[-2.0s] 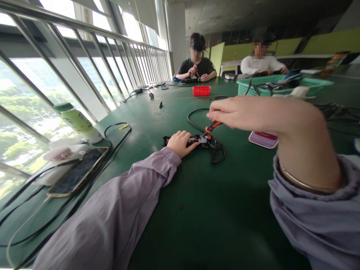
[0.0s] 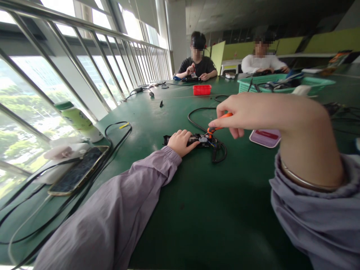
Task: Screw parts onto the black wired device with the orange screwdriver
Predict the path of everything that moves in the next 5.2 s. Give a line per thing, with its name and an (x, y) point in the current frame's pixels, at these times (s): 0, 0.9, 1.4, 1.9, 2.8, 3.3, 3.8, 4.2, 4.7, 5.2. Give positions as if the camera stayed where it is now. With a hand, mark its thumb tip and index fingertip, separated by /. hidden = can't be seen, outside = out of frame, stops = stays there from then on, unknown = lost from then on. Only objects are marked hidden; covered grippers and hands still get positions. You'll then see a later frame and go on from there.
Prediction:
right hand: (212, 127)/(225, 130) (216, 119)/(218, 116) (214, 122)/(224, 124) (213, 123)/(225, 129) (209, 123)/(221, 130) (212, 123)/(222, 128) (216, 124)/(218, 125) (215, 126)/(217, 124) (215, 125)/(219, 124) (211, 120)/(218, 124)

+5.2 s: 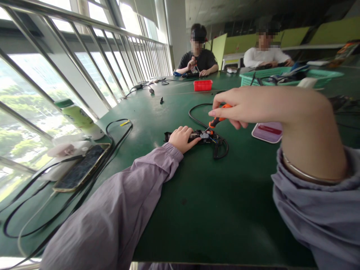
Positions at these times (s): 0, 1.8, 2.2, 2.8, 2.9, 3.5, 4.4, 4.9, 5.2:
orange and black screwdriver: (215, 121) hidden hidden (220, 121) (221, 122) (220, 120) (235, 141) (232, 144) (231, 140)
black wired device: (192, 136) (191, 136) (191, 137) (191, 136) (191, 136) (192, 136) (186, 138) stops
left hand: (201, 139)/(192, 136) (199, 139)/(191, 136) (200, 139)/(192, 136) (200, 139)/(192, 136) (200, 139)/(192, 136) (200, 139)/(192, 136) (196, 141)/(188, 137) (193, 142)/(186, 137) (193, 142)/(187, 137)

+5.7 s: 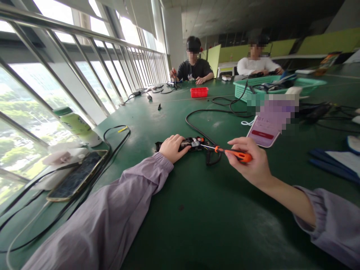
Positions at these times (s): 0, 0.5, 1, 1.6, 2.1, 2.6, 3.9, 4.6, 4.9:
orange and black screwdriver: (226, 152) (225, 148) (224, 151) (224, 149) (225, 154) (224, 149) (213, 166) stops
black wired device: (181, 145) (181, 144) (181, 145) (181, 145) (181, 145) (181, 144) (124, 138) (130, 141) (126, 136)
left hand: (190, 146)/(185, 142) (190, 147)/(185, 143) (190, 147)/(185, 143) (190, 147)/(185, 143) (190, 147)/(185, 143) (190, 147)/(184, 140) (133, 141)/(125, 136) (133, 142)/(133, 135) (127, 138)/(126, 132)
right hand: (228, 154)/(230, 144) (228, 154)/(231, 143) (227, 156)/(229, 146) (227, 156)/(229, 145) (225, 157)/(227, 147) (227, 156)/(229, 143) (214, 176)/(207, 172) stops

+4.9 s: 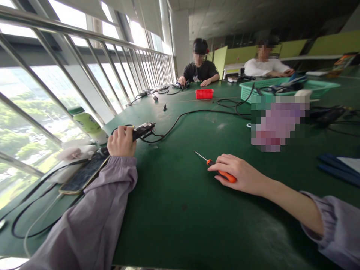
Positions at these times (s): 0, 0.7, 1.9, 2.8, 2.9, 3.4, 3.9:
orange and black screwdriver: (217, 168) (222, 153) (223, 151) (217, 155) (215, 156) stops
black wired device: (133, 135) (195, 141) (195, 142) (185, 143) stops
left hand: (134, 137)/(133, 131) (197, 143)/(195, 136) (180, 161)/(185, 162) (185, 146)/(190, 146) (185, 144)/(189, 144) (190, 144)/(192, 144) (190, 148)/(192, 146)
right hand: (218, 178)/(210, 173) (222, 162)/(214, 153) (220, 163)/(214, 151) (213, 167)/(209, 156) (212, 169)/(207, 157) (212, 172)/(206, 158) (214, 172)/(207, 159)

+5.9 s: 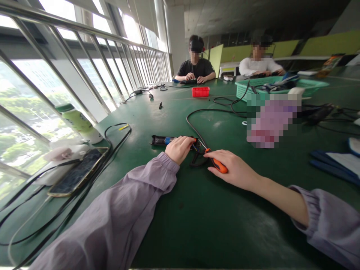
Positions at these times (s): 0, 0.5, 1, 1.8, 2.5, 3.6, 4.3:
orange and black screwdriver: (213, 157) (213, 157) (223, 153) (223, 158) (222, 157) (216, 137) (193, 103)
black wired device: (177, 141) (176, 142) (177, 142) (180, 148) (180, 148) (180, 143) (179, 128)
left hand: (192, 144)/(194, 143) (193, 145)/(195, 145) (187, 147)/(181, 135) (194, 152)/(184, 145) (194, 153)/(184, 145) (194, 147)/(184, 140) (191, 132)/(183, 126)
right hand: (210, 170)/(204, 158) (210, 170)/(204, 158) (218, 158)/(222, 152) (223, 163)/(222, 159) (224, 162)/(223, 158) (221, 136)/(219, 130) (192, 99)/(194, 100)

